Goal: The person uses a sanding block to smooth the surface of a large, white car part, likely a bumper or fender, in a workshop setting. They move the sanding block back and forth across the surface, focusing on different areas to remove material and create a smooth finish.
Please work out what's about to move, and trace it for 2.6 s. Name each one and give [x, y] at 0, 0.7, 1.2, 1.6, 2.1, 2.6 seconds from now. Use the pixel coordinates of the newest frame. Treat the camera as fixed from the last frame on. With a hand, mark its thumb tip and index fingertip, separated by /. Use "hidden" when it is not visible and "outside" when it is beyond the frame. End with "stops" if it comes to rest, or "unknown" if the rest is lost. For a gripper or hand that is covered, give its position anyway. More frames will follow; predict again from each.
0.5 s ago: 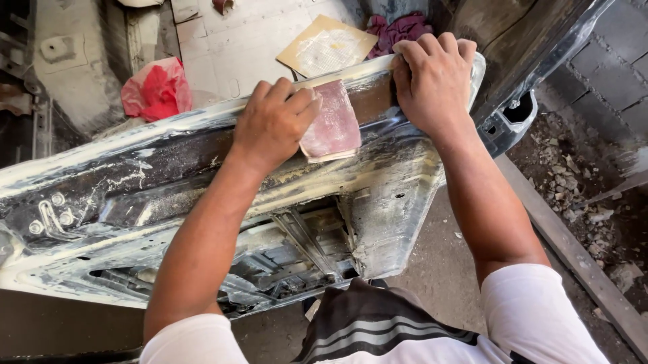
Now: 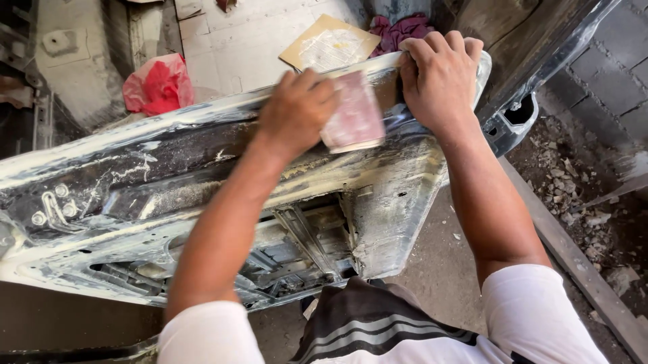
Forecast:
folded reddish sandpaper: [351, 113] [236, 154] [223, 153] [215, 144] [246, 110] [333, 65]
car door with white filler patches: [263, 190] [259, 193] [250, 194] [240, 197] [261, 183] [295, 171]
left hand: [327, 94]/[331, 94] [248, 150]/[239, 135] [232, 152]/[232, 140] [230, 150]/[224, 133] [264, 124]/[251, 102] [337, 76]/[337, 63]
right hand: [411, 59]/[408, 48] [308, 125]/[330, 79] [397, 84]/[430, 50] [263, 138]/[286, 89] [387, 88]/[413, 46] [417, 80]/[454, 36]

